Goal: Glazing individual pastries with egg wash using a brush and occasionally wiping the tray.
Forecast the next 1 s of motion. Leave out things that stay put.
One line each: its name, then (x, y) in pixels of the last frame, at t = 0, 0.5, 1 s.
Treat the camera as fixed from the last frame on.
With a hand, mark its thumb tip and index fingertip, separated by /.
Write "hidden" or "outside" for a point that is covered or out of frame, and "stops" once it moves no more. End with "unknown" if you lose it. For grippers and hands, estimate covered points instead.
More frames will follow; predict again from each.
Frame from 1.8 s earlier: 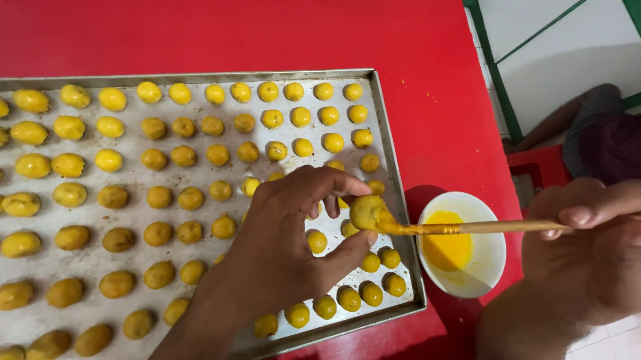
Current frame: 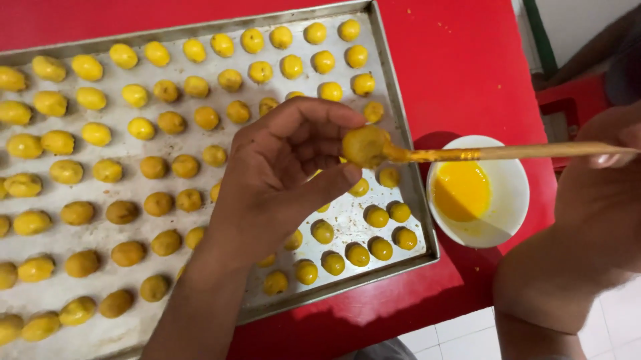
round yellow pastry ball: (366, 146) (358, 136) (353, 134)
left hand: (362, 173)/(356, 125) (352, 155)/(354, 111) (350, 153)/(348, 113)

